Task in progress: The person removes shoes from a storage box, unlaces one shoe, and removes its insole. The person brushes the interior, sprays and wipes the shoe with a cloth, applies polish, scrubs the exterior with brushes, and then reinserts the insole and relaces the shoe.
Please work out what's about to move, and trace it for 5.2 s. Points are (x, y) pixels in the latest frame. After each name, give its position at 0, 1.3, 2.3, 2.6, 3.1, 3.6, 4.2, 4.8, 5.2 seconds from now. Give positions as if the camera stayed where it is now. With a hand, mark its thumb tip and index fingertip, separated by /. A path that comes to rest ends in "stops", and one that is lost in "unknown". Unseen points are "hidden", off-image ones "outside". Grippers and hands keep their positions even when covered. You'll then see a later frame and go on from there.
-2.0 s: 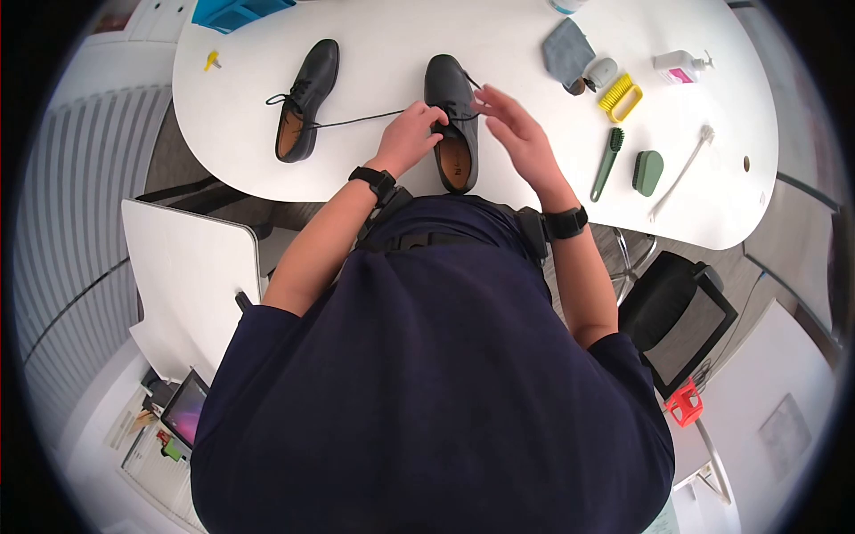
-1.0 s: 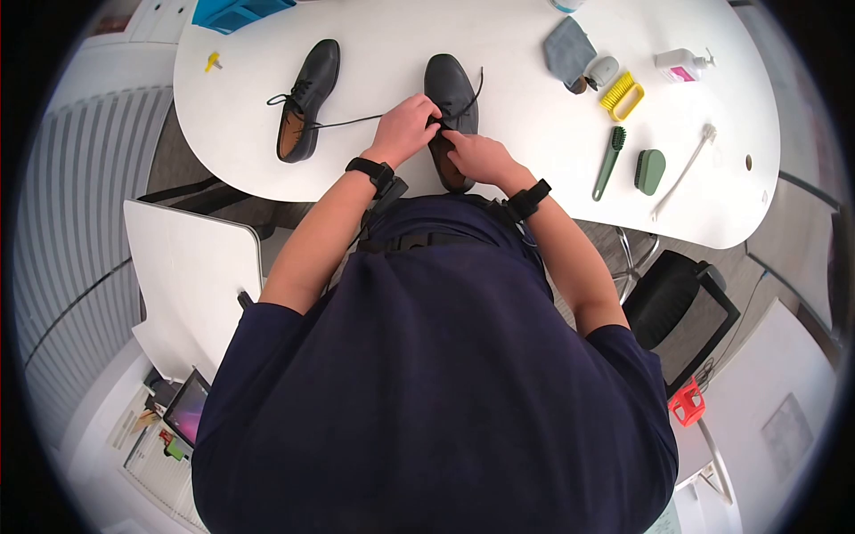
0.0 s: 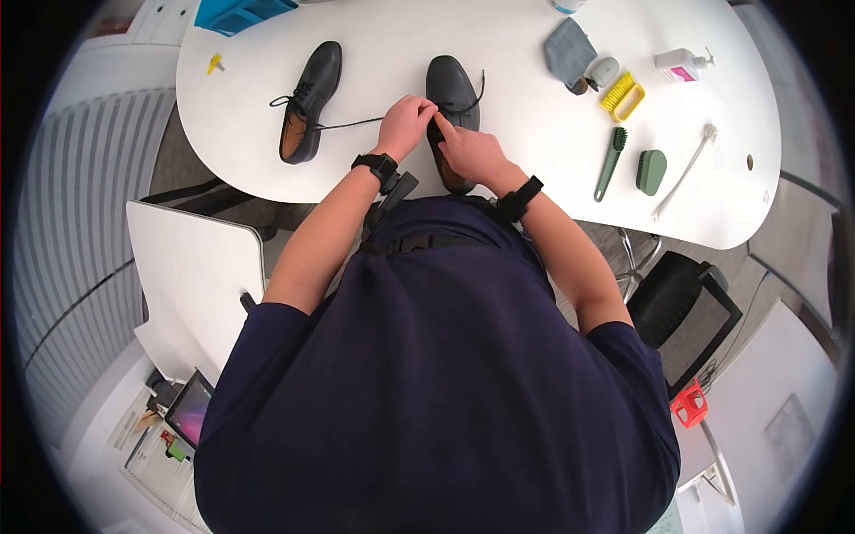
left hand: (433, 108)/(428, 109) (436, 124)/(439, 108) (429, 128)/(428, 117) (431, 129)/(426, 116) (403, 114)/(388, 105) (377, 108)/(376, 107) (347, 90)/(352, 88) (256, 96)/(259, 94) (228, 87)/(224, 77)
right hand: (443, 147)/(441, 117) (555, 138)/(564, 150) (546, 123)/(549, 128) (554, 119)/(554, 125) (569, 113)/(558, 121) (564, 122)/(556, 131) (577, 128)/(570, 136) (580, 136)/(574, 146) (556, 160)/(557, 161)

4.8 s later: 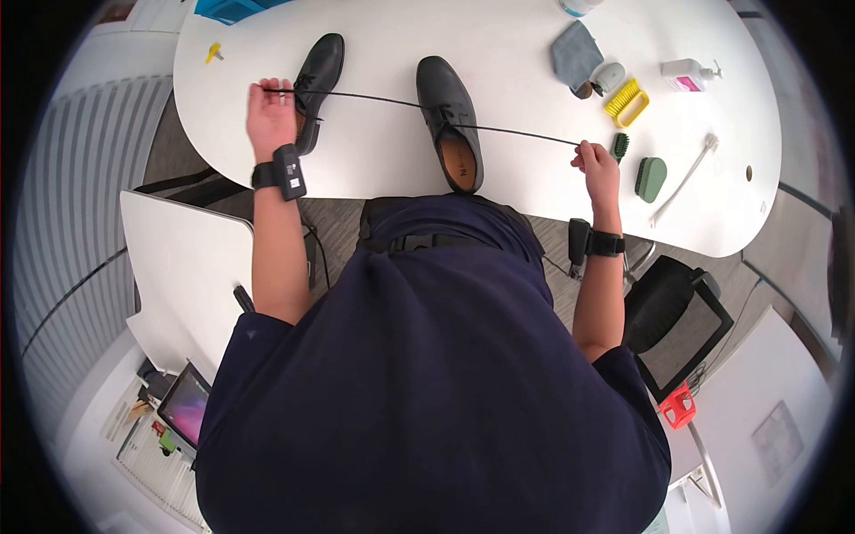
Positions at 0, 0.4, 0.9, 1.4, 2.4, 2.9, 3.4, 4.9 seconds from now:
black leather dress shoe: (452, 124) (452, 124) (452, 124) (443, 123) (437, 149) stops
black shoelace: (448, 117) (445, 117) (438, 108) (438, 114) (432, 131) (434, 139) stops
left hand: (254, 88)/(258, 87) (226, 81)/(222, 69) (390, 101)/(398, 99) (432, 112)/(435, 112) (421, 128)/(423, 124) (425, 137)/(426, 133) (425, 136)/(422, 135) (422, 142)/(419, 135)
right hand: (583, 142)/(576, 152) (557, 165)/(559, 166) (459, 112)/(456, 103) (446, 117)/(445, 113) (440, 134)/(444, 132) (443, 140)/(442, 141) stops

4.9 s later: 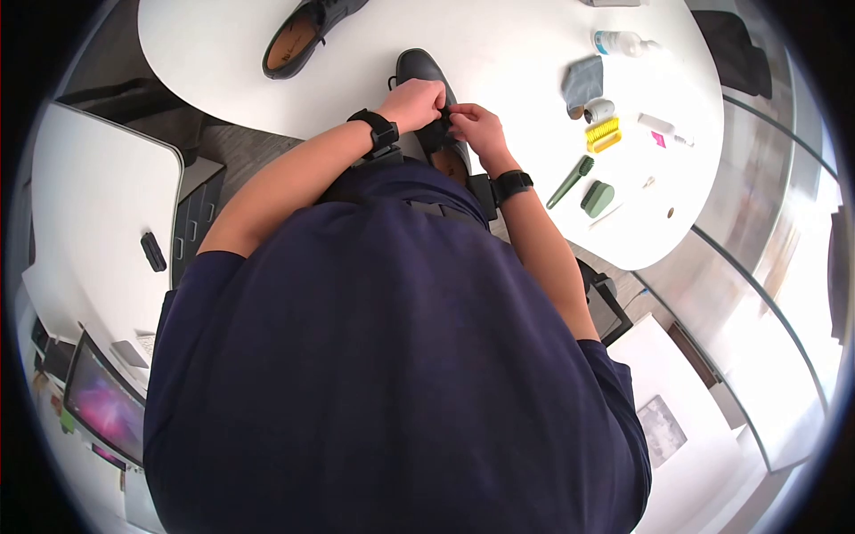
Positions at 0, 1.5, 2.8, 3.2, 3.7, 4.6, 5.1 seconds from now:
black leather dress shoe: (434, 123) (434, 124) (434, 124) (433, 122) (438, 123) (449, 100) (447, 97)
black shoelace: (445, 112) (444, 112) (440, 113) (441, 111) (451, 110) (457, 97) (453, 93)
left hand: (437, 111)/(436, 102) (433, 109)/(435, 102) (429, 113)/(430, 105) (432, 112)/(427, 103) (447, 111)/(439, 103) (443, 74)/(447, 77) (438, 64)/(444, 60)
right hand: (453, 116)/(449, 111) (450, 118)/(447, 112) (449, 118)/(444, 111) (449, 117)/(447, 111) (462, 115)/(458, 108) (479, 106)/(476, 99) (473, 94)/(474, 89)

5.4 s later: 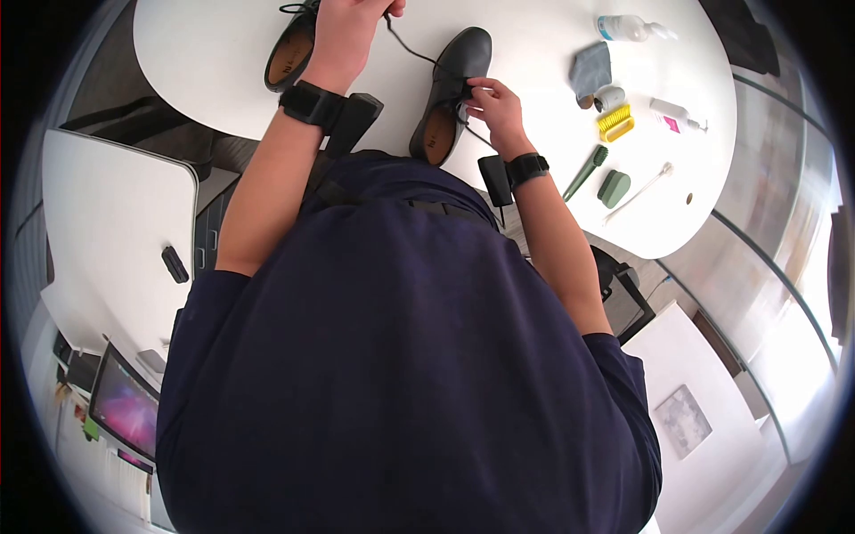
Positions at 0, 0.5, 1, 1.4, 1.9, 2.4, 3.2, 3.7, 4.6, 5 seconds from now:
black leather dress shoe: (450, 97) (455, 100) (457, 103) (464, 107) (467, 107) (462, 105) (462, 105) (453, 101) (453, 101) (461, 105)
black shoelace: (446, 75) (466, 91) (470, 95) (480, 103) (483, 108) (481, 110) (480, 107) (463, 93) (451, 100) (473, 101)
left hand: outside (471, 72)/(475, 72) (476, 83)/(476, 79) (487, 88)/(486, 88) (485, 99)/(487, 94) (477, 104)/(478, 95) (476, 104)/(474, 96) (457, 87)/(453, 81) (451, 88)/(449, 79) (470, 97)/(470, 90)
right hand: (475, 90)/(471, 82) (482, 90)/(474, 85) (476, 93)/(478, 91) (492, 101)/(493, 95) (494, 107)/(493, 101) (488, 113)/(490, 104) (487, 113)/(488, 105) (474, 96)/(473, 91) (465, 128)/(461, 107) (480, 101)/(476, 106)

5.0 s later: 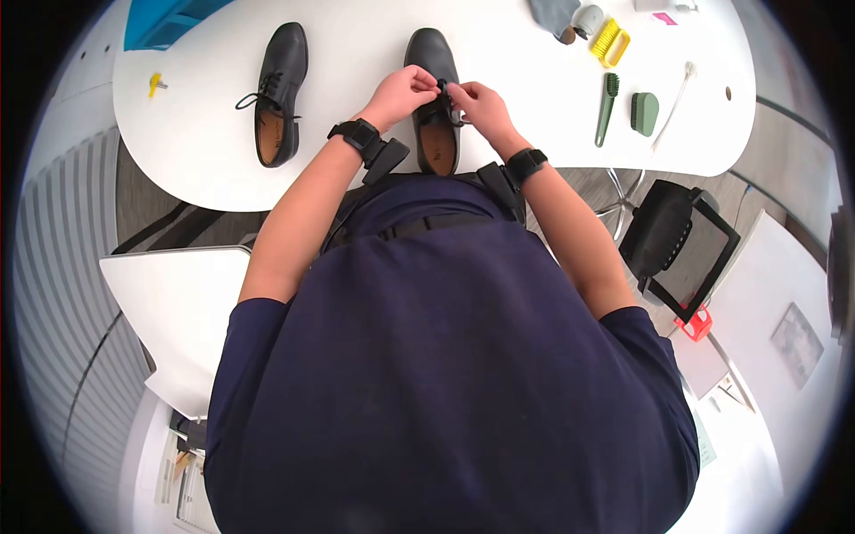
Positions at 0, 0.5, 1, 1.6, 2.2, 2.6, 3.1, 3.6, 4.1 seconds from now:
black leather dress shoe: (434, 103) (434, 101) (419, 101) (415, 100) (415, 100) (413, 101) (405, 105) stops
black shoelace: (444, 93) (443, 97) (438, 105) (435, 106) (433, 106) (427, 105) (408, 103) stops
left hand: (435, 93)/(433, 86) (417, 82)/(423, 79) (424, 92)/(428, 91) (425, 102)/(422, 102) (424, 98)/(419, 101) (417, 95)/(413, 97) (400, 95)/(397, 99) (394, 98)/(393, 101) (391, 99)/(391, 97)
right hand: (449, 91)/(452, 95) (453, 95)/(450, 97) (454, 107)/(448, 107) (446, 102)/(441, 103) (443, 100)/(441, 100) (433, 98)/(433, 97) (414, 93)/(414, 99) (411, 104)/(414, 100) (417, 109)/(411, 100)

